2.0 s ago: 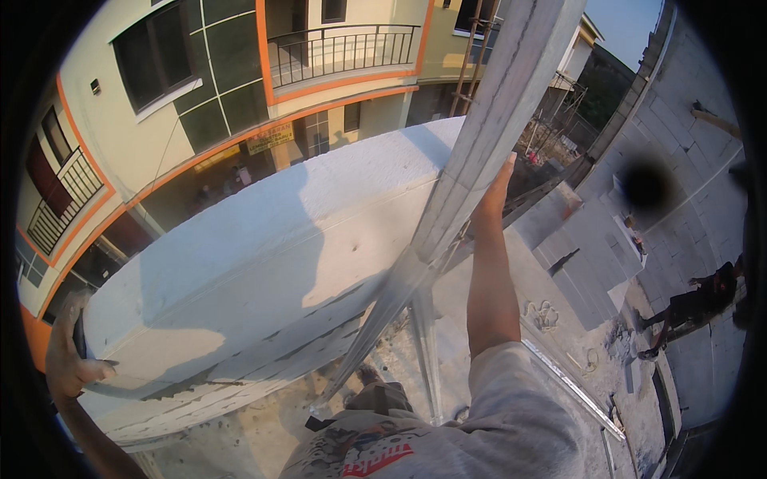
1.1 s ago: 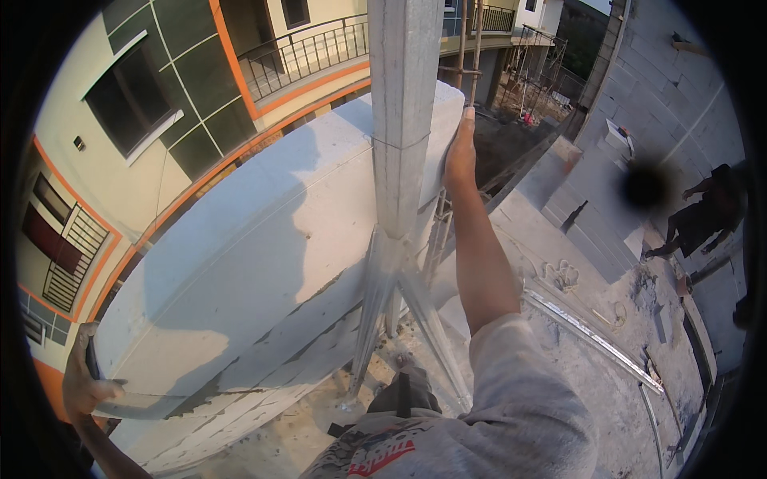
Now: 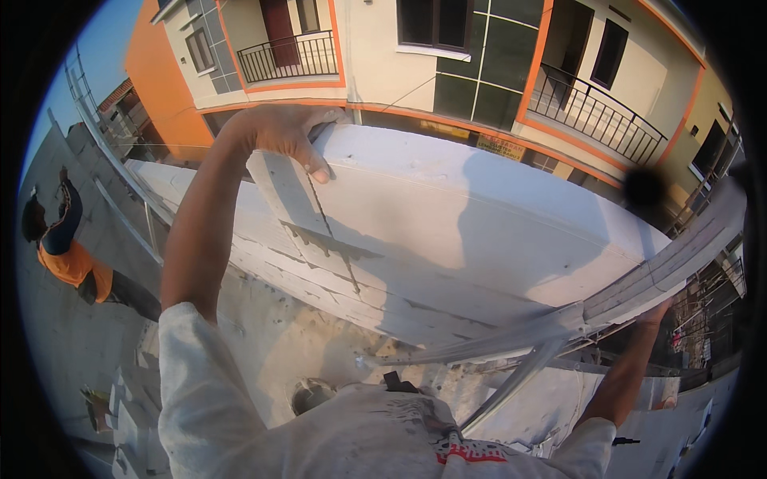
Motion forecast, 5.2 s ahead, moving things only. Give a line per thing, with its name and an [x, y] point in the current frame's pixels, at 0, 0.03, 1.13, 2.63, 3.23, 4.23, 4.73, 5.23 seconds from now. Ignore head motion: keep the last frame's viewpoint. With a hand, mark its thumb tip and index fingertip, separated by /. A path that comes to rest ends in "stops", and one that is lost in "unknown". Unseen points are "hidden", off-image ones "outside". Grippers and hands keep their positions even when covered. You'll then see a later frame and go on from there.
large white wall block: [485, 222] [485, 223] [481, 224] [461, 221] [482, 225] [494, 223] [514, 213] [514, 213]
left hand: [320, 195]/[343, 126] [321, 195]/[341, 126] [326, 196]/[347, 121] [358, 113]/[332, 126] [337, 111]/[318, 116] [336, 105]/[315, 115] [336, 111]/[320, 112] [409, 111]/[396, 84]
right hand: [664, 278]/[653, 269] [664, 278]/[653, 268] [660, 268]/[648, 261] [659, 258]/[647, 250] [643, 271]/[630, 260] [667, 178]/[661, 165] [658, 198]/[656, 190] [660, 299]/[660, 284]

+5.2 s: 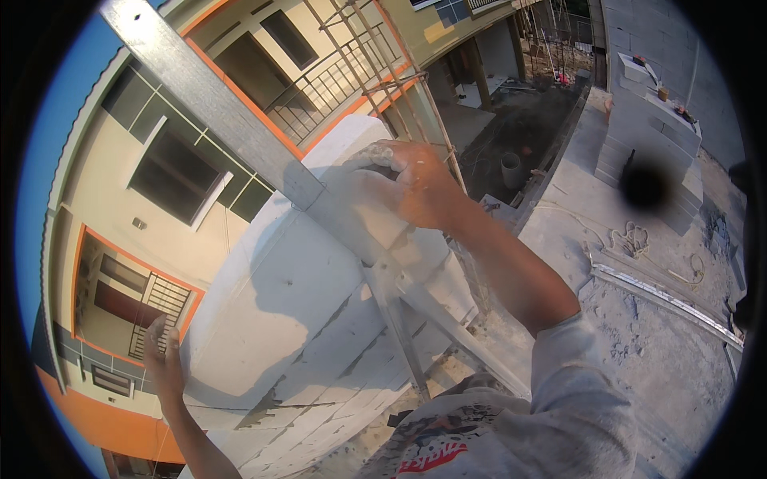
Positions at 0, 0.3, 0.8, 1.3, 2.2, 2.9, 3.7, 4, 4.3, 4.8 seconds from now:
thin guide string: [314, 200] [314, 200] [314, 200] [313, 210] [310, 215] [364, 103] [369, 131] [386, 146] [387, 160] [378, 130]
left hand: [173, 330]/[162, 321] [262, 258]/[236, 235] [320, 233]/[279, 214] [313, 243]/[283, 195] [293, 247]/[286, 244] [279, 245]/[262, 220] [259, 236]/[250, 230] [274, 241]/[266, 237] [273, 240]/[268, 237] [283, 236]/[278, 232]
right hand: [355, 181]/[351, 169] [341, 207]/[341, 182] [336, 209]/[328, 191] [336, 212]/[327, 200] [343, 203]/[342, 184] [367, 77]/[376, 78] [376, 121]/[389, 125] [391, 141]/[405, 147] [399, 155]/[410, 160] [397, 124]/[404, 122]

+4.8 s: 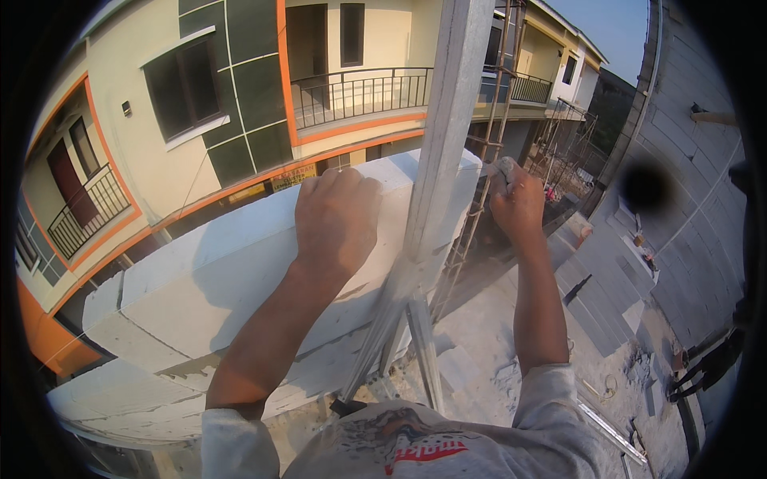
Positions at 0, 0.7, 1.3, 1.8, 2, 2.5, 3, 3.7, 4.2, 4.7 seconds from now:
thin guide string: [482, 170] [443, 245] [428, 240] [432, 247] [438, 248] [438, 241] [425, 204] [412, 208] [403, 196] [408, 196]
left hand: [372, 199]/[372, 193] [418, 242]/[413, 216] [415, 242]/[412, 231] [417, 243]/[410, 234] [430, 246]/[424, 237] [427, 240]/[418, 232] [402, 198]/[385, 180] [399, 187]/[394, 179] [401, 192]/[396, 168] [398, 193]/[394, 170]
right hand: [493, 174]/[496, 175] [458, 248]/[453, 226] [452, 233]/[440, 208] [466, 245]/[450, 222] [468, 254]/[450, 231] [466, 231]/[446, 225] [417, 210]/[436, 186] [411, 195]/[436, 189] stops

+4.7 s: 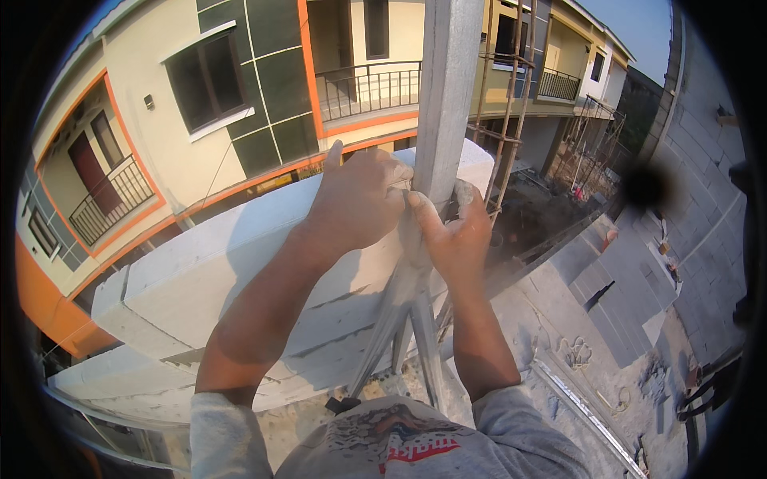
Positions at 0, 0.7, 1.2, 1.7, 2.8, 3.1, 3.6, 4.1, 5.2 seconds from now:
thin guide string: [419, 194] [147, 225] hidden hidden hidden hidden hidden hidden hidden
left hand: [397, 193]/[395, 168] [313, 378]/[307, 364] outside/[305, 478] outside outside outside outside outside outside
right hand: [415, 198]/[438, 184] [416, 258]/[425, 230] [315, 394]/[310, 382] [306, 434]/[303, 421] outside outside unknown

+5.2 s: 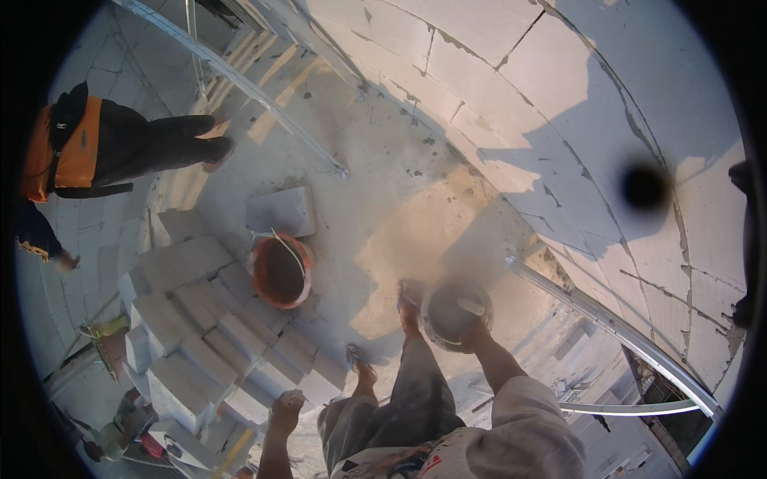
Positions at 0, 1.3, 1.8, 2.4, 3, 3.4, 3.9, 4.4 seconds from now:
pale mortar bucket with trowel: [455, 315] [414, 186] stops
left hand: [299, 398]/[299, 396] [326, 397]/[324, 388] [315, 398]/[315, 395] [310, 428]/[319, 424] [377, 457]/[384, 451] [421, 440]/[427, 432] outside/[423, 472] [361, 470]/[368, 460]
right hand: [460, 336]/[461, 329] [438, 307]/[447, 303] [470, 217]/[474, 218] [408, 324]/[417, 315] [268, 331]/[273, 319] [268, 359]/[271, 348] [248, 464]/[243, 453] [186, 441]/[168, 433]

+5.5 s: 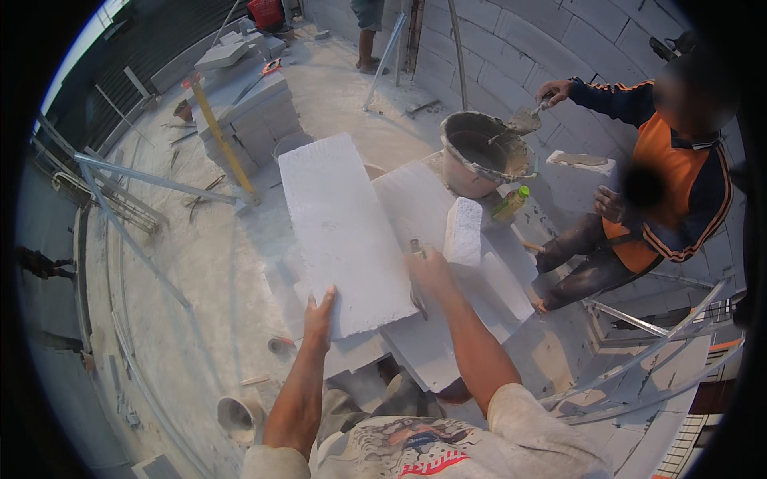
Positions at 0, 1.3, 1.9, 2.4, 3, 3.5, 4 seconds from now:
silver tape measure: [418, 253] [494, 343] [387, 388] [297, 391] [285, 390] [273, 378] [282, 364]
long white concrete block: [345, 234] [400, 279] [384, 279] stops
left hand: [332, 289]/[323, 288] [393, 326]/[363, 308] [304, 331]/[304, 321] [297, 404]/[309, 371] [304, 385]/[304, 383] [290, 371]/[292, 373] [299, 353]/[296, 354]
right hand: [404, 256]/[417, 254] [479, 348]/[492, 339] [377, 386]/[397, 375] [305, 391]/[308, 388] [330, 291]/[332, 283] [329, 287]/[320, 282] [327, 305]/[311, 308]

